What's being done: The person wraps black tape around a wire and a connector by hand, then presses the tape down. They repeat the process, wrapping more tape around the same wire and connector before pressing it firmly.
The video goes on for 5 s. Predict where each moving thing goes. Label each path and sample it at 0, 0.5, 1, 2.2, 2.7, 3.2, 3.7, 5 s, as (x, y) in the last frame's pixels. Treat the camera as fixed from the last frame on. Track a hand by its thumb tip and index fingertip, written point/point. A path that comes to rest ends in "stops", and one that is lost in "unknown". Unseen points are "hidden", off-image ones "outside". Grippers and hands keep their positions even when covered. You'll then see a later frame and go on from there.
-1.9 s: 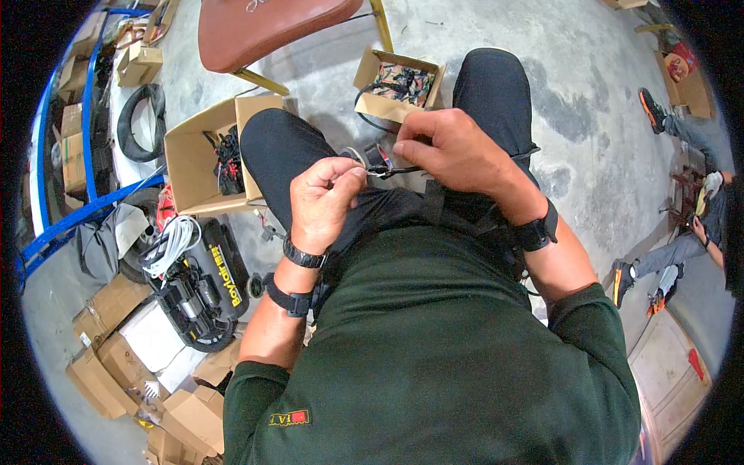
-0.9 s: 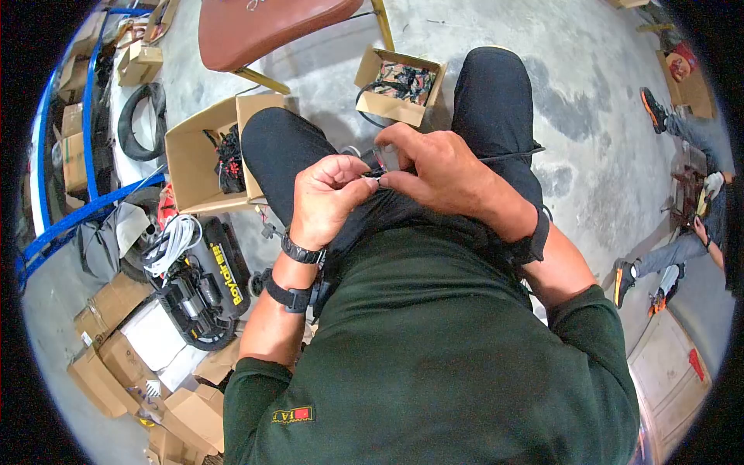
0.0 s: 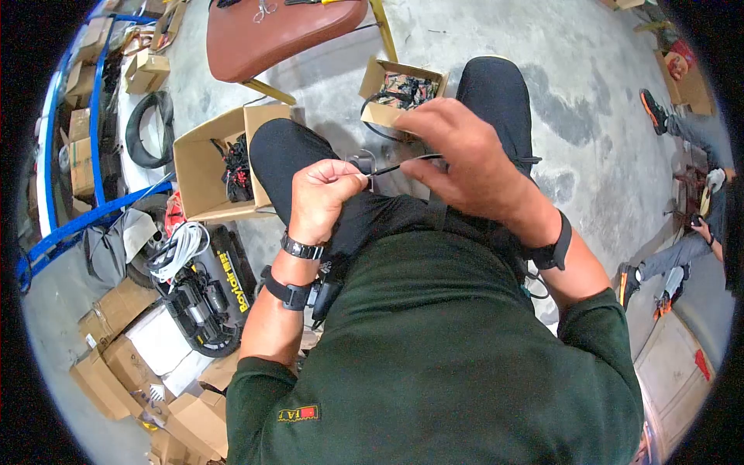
black cable with connector: (384, 171) (367, 173) (380, 157) (380, 158) (380, 160) (406, 151) (379, 165) (348, 184)
roll of black electrical tape: (364, 164) (363, 167) (371, 173) (374, 192) (377, 196) (374, 195) (389, 213) (343, 159)
left hand: (362, 178)/(361, 176) (362, 178)/(359, 180) (358, 163)/(359, 166) (361, 162)/(358, 162) (360, 164)/(358, 163) (358, 166)/(359, 166) (363, 170)/(360, 165) (342, 175)/(342, 172)
right hand: (410, 166)/(403, 128) (381, 177)/(387, 172) (391, 206)/(384, 188) (375, 214)/(379, 190) (382, 221)/(382, 188) (395, 216)/(361, 175) (404, 218)/(373, 194) (354, 174)/(355, 150)

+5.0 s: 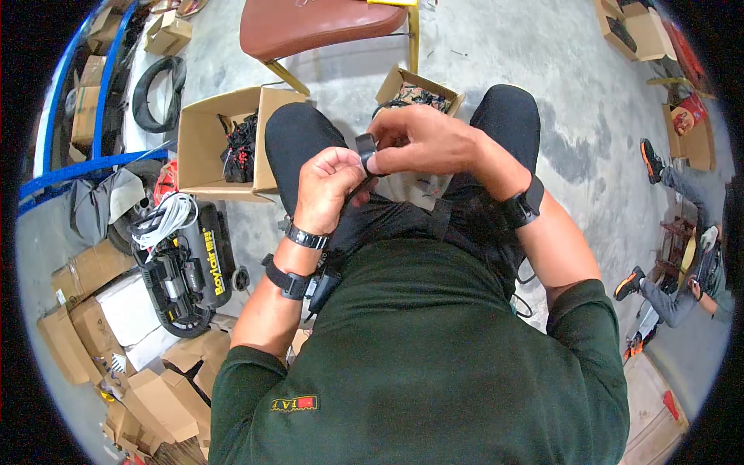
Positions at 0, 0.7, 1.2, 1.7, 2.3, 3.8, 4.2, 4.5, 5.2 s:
black cable with connector: (365, 178) (386, 171) (391, 168) (396, 164) (395, 173) (405, 176) (384, 182) (402, 175) (406, 180)
roll of black electrical tape: (367, 152) (371, 156) (366, 153) (400, 201) (405, 219) (377, 158) (394, 172) (406, 182) (413, 199)
left hand: (360, 168)/(361, 165) (364, 173)/(363, 169) (362, 168)/(361, 163) (366, 168)/(365, 161) (378, 180)/(379, 171) (388, 190)/(387, 177) (385, 188)/(384, 178) (391, 183)/(388, 173) (393, 191)/(394, 177)
right hand: (378, 168)/(379, 147) (365, 141)/(389, 154) (379, 170)/(365, 143) (395, 218)/(391, 200) (409, 214)/(399, 203) (358, 148)/(391, 157) (376, 154)/(384, 140) (422, 192)/(411, 163) (406, 197)/(401, 185)

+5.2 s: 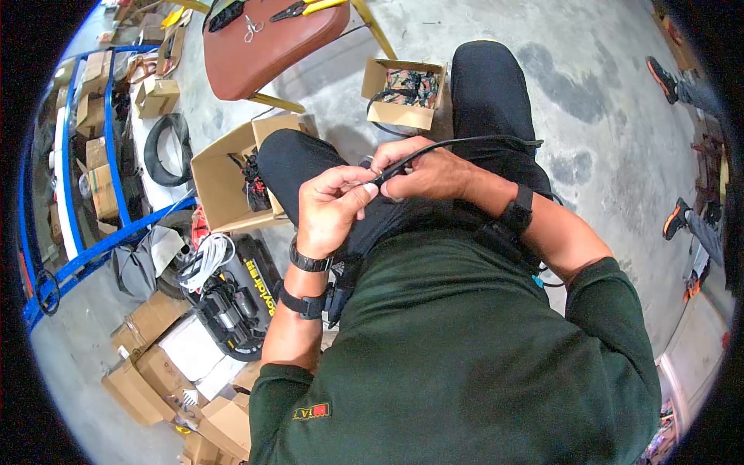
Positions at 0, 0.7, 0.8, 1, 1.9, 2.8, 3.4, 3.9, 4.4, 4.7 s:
black cable with connector: (382, 177) (382, 178) (383, 179) (380, 171) (379, 177) (377, 171) (350, 175) (337, 170) (342, 174) (345, 175)
roll of black electrical tape: (395, 193) (403, 193) (404, 194) (407, 200) (384, 203) (358, 175) (326, 180) (311, 150) (335, 154) (348, 184)
left hand: (372, 191)/(370, 177) (377, 194)/(368, 166) (374, 194)/(366, 168) (373, 184)/(363, 162) (358, 193)/(364, 183) (357, 186)/(357, 181) (339, 182)/(334, 174) (328, 173)/(331, 177) (333, 177)/(341, 187) (326, 168)/(321, 167)
right hand: (386, 193)/(381, 182) (390, 182)/(387, 181) (389, 183)/(386, 181) (388, 186)/(388, 192) (387, 210)/(372, 197) (380, 200)/(384, 171) (358, 172)/(363, 162) (345, 174)/(356, 170) (350, 180)/(363, 171) (356, 175)/(363, 167)

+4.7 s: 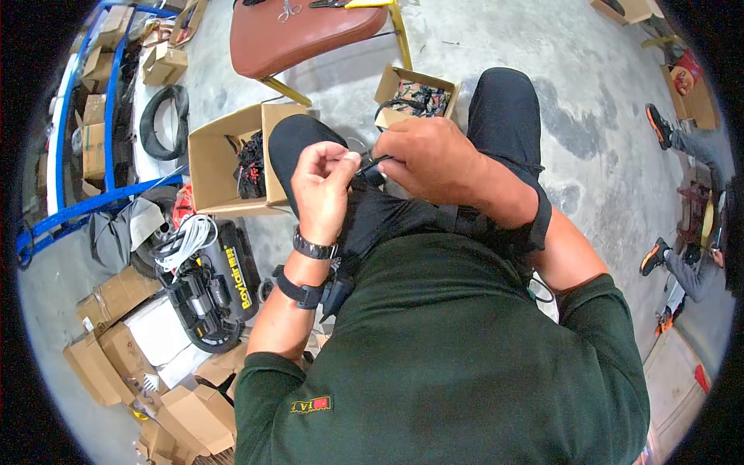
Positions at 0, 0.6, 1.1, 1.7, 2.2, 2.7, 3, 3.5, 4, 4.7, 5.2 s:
black cable with connector: (371, 164) (382, 160) (394, 169) (403, 145) (392, 141) (397, 154) (396, 149) (392, 139) (399, 138) (412, 179) (417, 186)
roll of black electrical tape: (370, 174) (372, 154) (389, 154) (409, 154) (404, 142) (402, 149) hidden hidden hidden (431, 204) (431, 218)
left hand: (351, 154)/(346, 153) (384, 180)/(375, 163) (394, 178)/(389, 175) (391, 159)/(388, 154) (385, 151)/(385, 139) (387, 163)/(388, 150) (386, 160)/(387, 149) (389, 149)/(385, 140) (388, 148)/(384, 141) (395, 189)/(395, 171) (404, 192)/(412, 190)
right hand: (384, 165)/(392, 158) (395, 158)/(406, 155) (404, 172)/(408, 160) (400, 168)/(394, 115) (394, 160)/(398, 102) (400, 165)/(391, 141) (396, 159)/(383, 146) (396, 150)/(391, 150) (393, 160)/(394, 169) (423, 222)/(425, 188) (426, 234)/(430, 192)

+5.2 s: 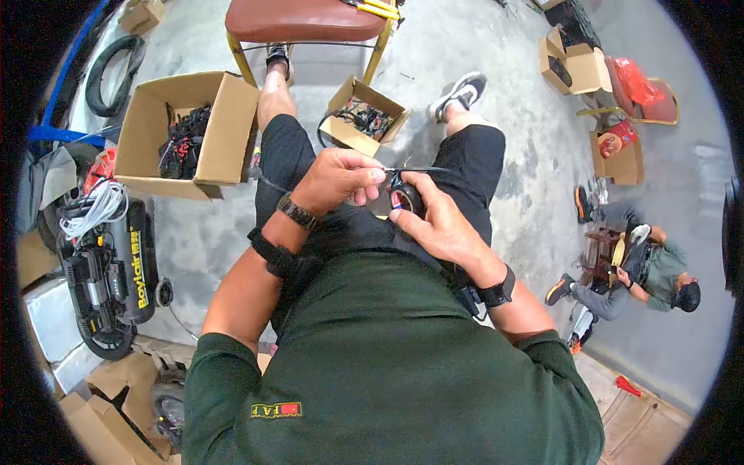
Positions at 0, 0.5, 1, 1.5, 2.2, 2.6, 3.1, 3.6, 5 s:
black cable with connector: (392, 170) (398, 151) (405, 153) (403, 146) (405, 142) (402, 136) (404, 139) (394, 146) (389, 138)
roll of black electrical tape: (403, 200) (415, 168) (401, 177) (401, 174) (396, 159) (402, 165) (414, 153) (409, 128) (380, 138)
left hand: (380, 172)/(384, 174) (391, 156)/(392, 160) (394, 160)/(395, 161) (394, 150)/(394, 152) (394, 146)/(393, 147) (390, 138)/(388, 140) (391, 145)/(391, 144) (391, 149)/(391, 142) (371, 140)/(373, 124)
right hand: (397, 215)/(405, 177) (416, 185)/(412, 147) (422, 151)/(415, 145) (408, 182)/(410, 157) (396, 173)/(389, 161) (403, 187)/(407, 173) (419, 166)/(420, 144) (422, 143)/(401, 112) (420, 137)/(418, 126)

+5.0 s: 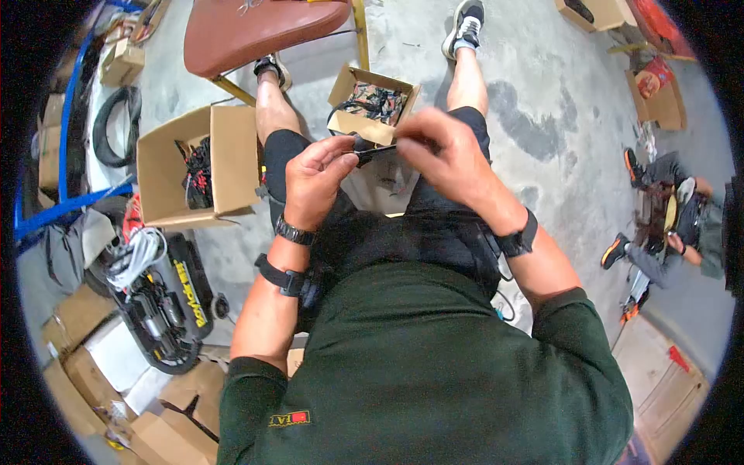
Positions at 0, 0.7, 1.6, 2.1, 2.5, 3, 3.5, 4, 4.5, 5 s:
black cable with connector: (374, 150) (379, 161) (370, 161) (371, 166) (372, 171) (374, 176) (371, 173) (371, 159) (364, 177) (370, 177)
roll of black electrical tape: (364, 152) (372, 172) (376, 193) (367, 195) (360, 165) (361, 146) (346, 147) (365, 168) hidden hidden
left hand: (353, 158)/(352, 139) (363, 163)/(357, 158) (354, 165)/(352, 154) (360, 179)/(359, 173) (359, 189)/(358, 184) (365, 188)/(359, 182) (368, 179)/(367, 162) (361, 165)/(362, 164) (352, 181)/(354, 177) (361, 184)/(360, 180)
right hand: (402, 148)/(400, 132) (368, 181)/(357, 159) (374, 215)/(384, 178) (385, 217)/(374, 182) (374, 186)/(373, 162) (361, 148)/(361, 148) (349, 153)/(363, 158) (375, 189)/(368, 151) (360, 191)/(350, 177) (357, 196)/(352, 186)

